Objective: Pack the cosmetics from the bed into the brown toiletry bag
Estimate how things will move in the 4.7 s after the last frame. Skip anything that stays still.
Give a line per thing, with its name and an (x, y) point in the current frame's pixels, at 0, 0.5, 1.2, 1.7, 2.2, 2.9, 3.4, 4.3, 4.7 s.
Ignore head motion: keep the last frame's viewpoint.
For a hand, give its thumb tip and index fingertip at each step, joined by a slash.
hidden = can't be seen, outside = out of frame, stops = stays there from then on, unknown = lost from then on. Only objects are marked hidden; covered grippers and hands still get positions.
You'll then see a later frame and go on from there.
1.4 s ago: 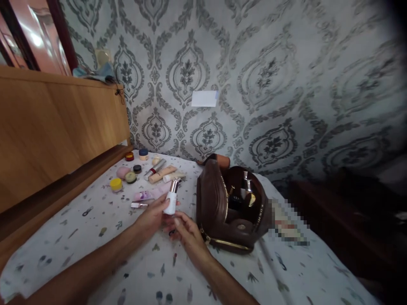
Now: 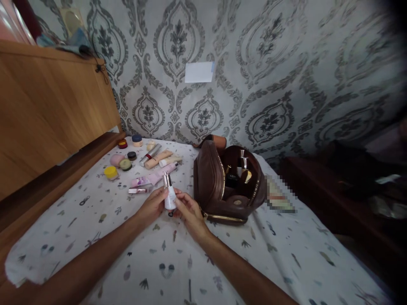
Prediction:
white bottle with silver cap: (170, 194) (171, 199) (204, 220) (286, 217) (262, 181) (230, 192) (228, 191) stops
left hand: (171, 189)/(178, 195) (176, 200)/(179, 199) (209, 226)/(204, 224) (234, 216)/(232, 192) (225, 215)/(230, 204) (223, 214)/(230, 204) (217, 215)/(229, 204) (213, 214)/(228, 205) (212, 216)/(229, 204)
right hand: (174, 200)/(174, 201) (176, 202)/(179, 198) (218, 213)/(213, 206) (336, 201)/(313, 199) (287, 170)/(272, 169) (238, 189)/(240, 196) (234, 188)/(238, 194) (234, 185)/(233, 189) (236, 185)/(234, 189)

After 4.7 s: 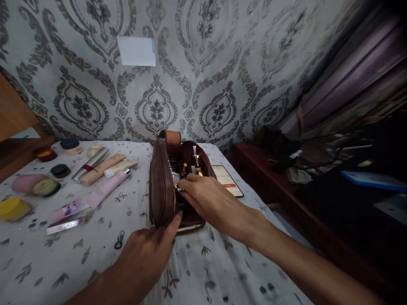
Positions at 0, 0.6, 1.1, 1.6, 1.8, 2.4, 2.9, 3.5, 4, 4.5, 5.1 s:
large pink tube: (105, 190) (105, 190) (105, 190) (104, 191) (90, 205) (83, 213) stops
slim pink lip gloss: (66, 225) (66, 225) (66, 225) (53, 228) (52, 229) (51, 233) stops
silver tube with red band: (90, 164) (90, 164) (90, 164) (90, 164) (90, 164) (90, 164) (87, 165) (62, 186) (67, 184) stops
left hand: (162, 237)/(180, 216) (150, 260)/(168, 236) (102, 211)/(109, 202) (92, 208)/(96, 194) (77, 223)/(79, 212) (71, 180)/(77, 174) (76, 181)/(84, 173) (43, 194)/(51, 196) (93, 154)/(89, 150) (92, 155)/(89, 149) (104, 147)/(102, 143)
right hand: (186, 191)/(184, 197) (175, 230)/(187, 249) (108, 257)/(125, 266) (111, 217)/(114, 211) (110, 220)/(111, 216) (108, 222)/(109, 221) (110, 222)/(108, 223) (107, 224)/(107, 224) (110, 223)/(108, 224) (112, 223)/(108, 224) (116, 221)/(109, 223)

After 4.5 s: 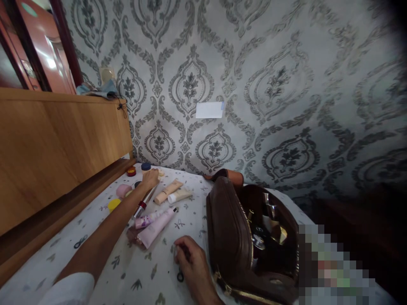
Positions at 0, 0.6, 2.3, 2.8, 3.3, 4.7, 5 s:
cream jar with blue lid: (146, 168) (146, 168) (146, 168) (147, 167) (147, 169) (177, 229) (176, 230)
small pale yellow case: (160, 174) (160, 179) (155, 181) stops
left hand: (160, 178)/(158, 173) (167, 173)/(165, 170) (135, 169)/(133, 167) (150, 169)/(148, 164) (151, 170)/(149, 166) (182, 232)/(184, 214) (173, 219)/(180, 215)
right hand: (177, 249)/(174, 249) (179, 249)/(173, 249) (174, 247)/(172, 248) (176, 248)/(172, 250) (181, 256)/(173, 249) (183, 241)/(179, 234) (188, 233)/(181, 238)

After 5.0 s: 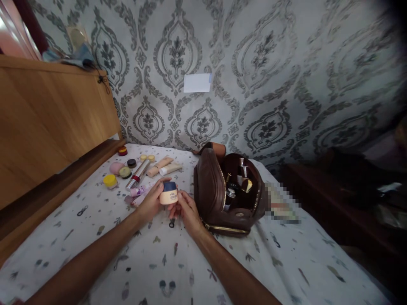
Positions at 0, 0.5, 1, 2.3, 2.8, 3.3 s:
cream jar with blue lid: (169, 193) (165, 195) (169, 195) (167, 201) (182, 190) (240, 147)
left hand: (165, 182)/(171, 180) (159, 179)/(171, 183) (164, 182)/(174, 200) (172, 198)/(173, 196) (178, 199)/(179, 194) (181, 196)/(181, 198)
right hand: (178, 192)/(173, 197) (170, 198)/(168, 193) (176, 192)/(173, 199) (165, 207)/(169, 190) (187, 205)/(186, 174) (237, 154)/(242, 137)

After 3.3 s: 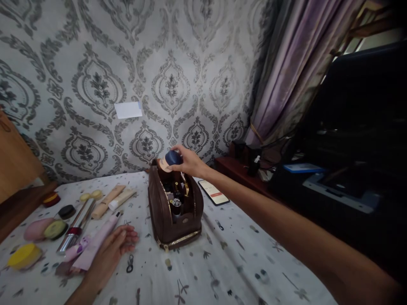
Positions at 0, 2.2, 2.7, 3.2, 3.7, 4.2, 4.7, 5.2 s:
cream jar with blue lid: (170, 161) hidden hidden (171, 176) stops
left hand: (128, 228)/(133, 229) (133, 234)/(140, 242) (133, 235)/(140, 243) (133, 235)/(139, 243) (134, 238)/(137, 245) (111, 224)/(118, 226) (46, 229)/(53, 216) (39, 243)/(61, 220)

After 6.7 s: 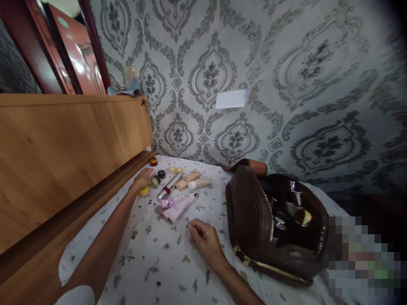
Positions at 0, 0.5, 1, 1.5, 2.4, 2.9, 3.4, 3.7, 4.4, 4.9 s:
round pink jar: hidden (144, 170) (154, 171) (174, 187) (193, 214) (192, 217) (196, 223) (193, 220) (193, 215) (192, 218)
right hand: (187, 224)/(189, 237) (188, 224)/(190, 237) (188, 225)/(190, 237) (193, 220)/(187, 214) (197, 220)/(197, 207) (196, 225)/(196, 208) (203, 224)/(199, 210) (194, 232)/(195, 212) (205, 217)/(197, 210) (199, 221)/(197, 208)

